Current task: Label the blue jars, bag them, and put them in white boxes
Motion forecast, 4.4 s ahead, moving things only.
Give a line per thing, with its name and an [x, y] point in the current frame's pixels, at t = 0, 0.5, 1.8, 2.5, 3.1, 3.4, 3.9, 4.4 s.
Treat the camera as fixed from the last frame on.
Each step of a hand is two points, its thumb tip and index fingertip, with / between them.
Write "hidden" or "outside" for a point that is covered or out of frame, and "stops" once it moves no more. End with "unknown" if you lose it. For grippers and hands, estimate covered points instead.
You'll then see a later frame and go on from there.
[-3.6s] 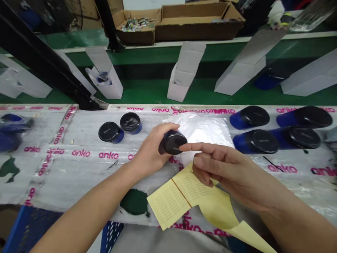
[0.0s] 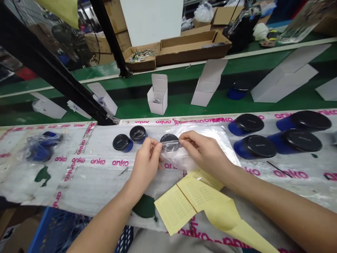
blue jar with black lid: [169, 143] [169, 143] [143, 94] [138, 98] [140, 95] stops
blue jar with black lid: [138, 134] [138, 134] [138, 134] [154, 136] [159, 136] stops
clear plastic bag: [176, 153] [172, 143] [143, 93] [139, 97] [124, 97] stops
clear plastic bag: hidden hidden hidden hidden [188, 142] [196, 148] [194, 151] [194, 153]
left hand: [162, 143]/[160, 149] [157, 150]/[162, 139] [131, 117]/[131, 110] [154, 142]/[158, 127] [189, 151]/[186, 132] [189, 148]/[187, 134] [188, 155]/[183, 146] [185, 146]/[182, 151]
right hand: [182, 140]/[180, 143] [183, 147]/[171, 138] [142, 106]/[144, 97] [150, 111]/[143, 100] [195, 143]/[198, 147] [197, 151]/[194, 142] [193, 148]/[187, 148] [190, 148]/[185, 134]

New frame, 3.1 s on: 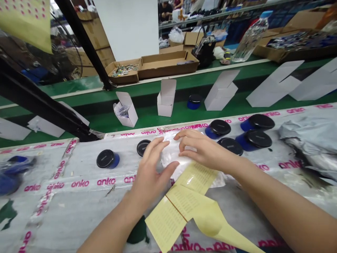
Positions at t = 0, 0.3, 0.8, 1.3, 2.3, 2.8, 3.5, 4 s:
clear plastic bag: [173, 151] [179, 156] [176, 160] [175, 162] [185, 189] [149, 168] [144, 150] [143, 150]
left hand: [173, 160]/[169, 142] [173, 157]/[170, 143] [172, 164]/[167, 156] [168, 157]/[166, 161] [162, 160]/[161, 164] [140, 150]/[137, 156] [137, 156]/[141, 145] [138, 141]/[133, 132]
right hand: [179, 151]/[182, 155] [179, 159]/[176, 151] [175, 157]/[170, 158] [172, 159]/[166, 146] [175, 151]/[175, 151] [155, 146]/[159, 148] [155, 153]/[142, 143] [139, 139]/[143, 142]

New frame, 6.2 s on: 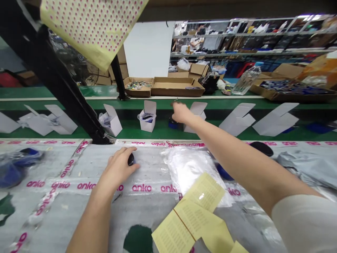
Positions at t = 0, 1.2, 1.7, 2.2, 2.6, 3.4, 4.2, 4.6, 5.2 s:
blue jar with black lid: [175, 122] [169, 170] [173, 169] stops
yellow label sheet: [201, 218] [201, 218] [209, 224] [205, 224] [205, 228] [205, 225] [205, 225] [205, 224] [203, 218]
left hand: [135, 162]/[135, 148] [177, 178]/[173, 157] [200, 214]/[213, 198] [194, 203]/[200, 191] [198, 216]/[202, 201] [193, 215]/[196, 213] [198, 215]/[199, 203] [194, 210]/[199, 198] [181, 192]/[178, 190]
right hand: [165, 111]/[166, 106] [191, 178]/[195, 171] [207, 208]/[203, 209] [204, 214]/[194, 204] [204, 213]/[195, 204] [210, 216]/[203, 220] [201, 210]/[200, 212] [200, 205]/[201, 209] [209, 184]/[206, 179]

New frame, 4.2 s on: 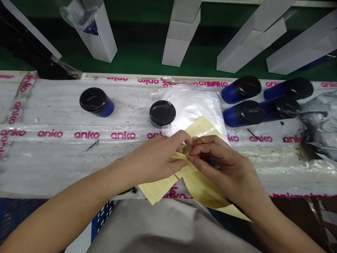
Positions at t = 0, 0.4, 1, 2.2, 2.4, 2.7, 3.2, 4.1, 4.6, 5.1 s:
blue jar with black lid: [162, 114] [162, 114] [162, 114] [160, 117] [160, 117] [160, 117] [163, 115] [155, 109] [157, 103] [157, 103]
clear plastic bag: hidden hidden hidden hidden hidden hidden hidden [181, 113] [195, 122] [225, 168]
left hand: [186, 161]/[189, 149] [182, 156]/[190, 145] [170, 140]/[166, 137] [157, 123]/[165, 102] [157, 124]/[164, 103] [157, 125]/[166, 102] [163, 117]/[168, 103] [159, 124]/[155, 84] [191, 135]/[191, 97] [199, 142]/[196, 125]
right hand: [190, 156]/[189, 158] [191, 152]/[191, 156] [212, 129]/[212, 123] [181, 120]/[162, 122] [181, 119]/[162, 121] [180, 121]/[162, 120] [182, 127]/[171, 121] [188, 109]/[186, 117] [210, 118]/[207, 126] [222, 146]/[220, 132]

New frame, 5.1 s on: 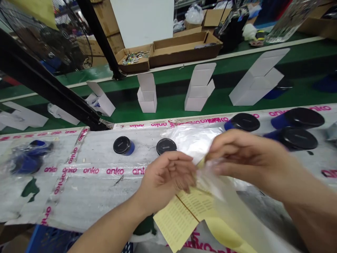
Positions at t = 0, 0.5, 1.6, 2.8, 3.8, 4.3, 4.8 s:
blue jar with black lid: [124, 146] [124, 146] [124, 146] [124, 146] [124, 146] [128, 143] [154, 138]
blue jar with black lid: [166, 147] [166, 147] [166, 147] [164, 148] [120, 102] [116, 99] [109, 99]
clear plastic bag: [232, 207] [207, 181] [197, 196] [164, 149] [110, 98] [111, 98] [106, 98]
left hand: [195, 183]/[194, 167] [187, 171]/[184, 174] [183, 180]/[176, 180] [163, 161]/[162, 132] [112, 134]/[113, 127] [130, 148]/[131, 135] [162, 146]/[155, 125]
right hand: [224, 185]/[222, 171] [193, 161]/[196, 164] [199, 168]/[206, 165] [165, 155]/[160, 136] [126, 116]/[127, 110] [118, 106]/[119, 99] [184, 140]/[180, 135]

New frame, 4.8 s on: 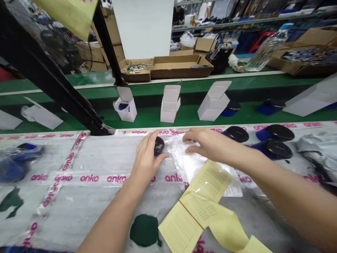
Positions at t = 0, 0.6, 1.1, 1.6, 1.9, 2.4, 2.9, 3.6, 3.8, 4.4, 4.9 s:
blue jar with black lid: [158, 145] [155, 146] [155, 146] [155, 146] [155, 146] [155, 146] [155, 146] [155, 146] [155, 147] [146, 123] [140, 106]
clear plastic bag: hidden [195, 157] [195, 160] [196, 166] [194, 165] [174, 172] [157, 151] [157, 147] [156, 147] [143, 121] [135, 104]
left hand: [166, 153]/[160, 132] [195, 168]/[187, 146] [189, 167]/[188, 150] [194, 170]/[189, 159] [196, 173]/[182, 178] [166, 157]/[157, 164] [145, 142]/[145, 146] [148, 139]/[144, 134] [149, 142]/[147, 146] [117, 133]/[115, 127] [156, 143]/[156, 140]
right hand: [186, 148]/[182, 143] [203, 163]/[198, 169] [194, 165]/[185, 148] [201, 159]/[192, 160] [201, 158]/[201, 162] [172, 149]/[177, 152] [164, 139]/[164, 141] [154, 132]/[157, 136] [156, 137]/[155, 133] [142, 133]/[144, 127] [136, 111]/[138, 105]

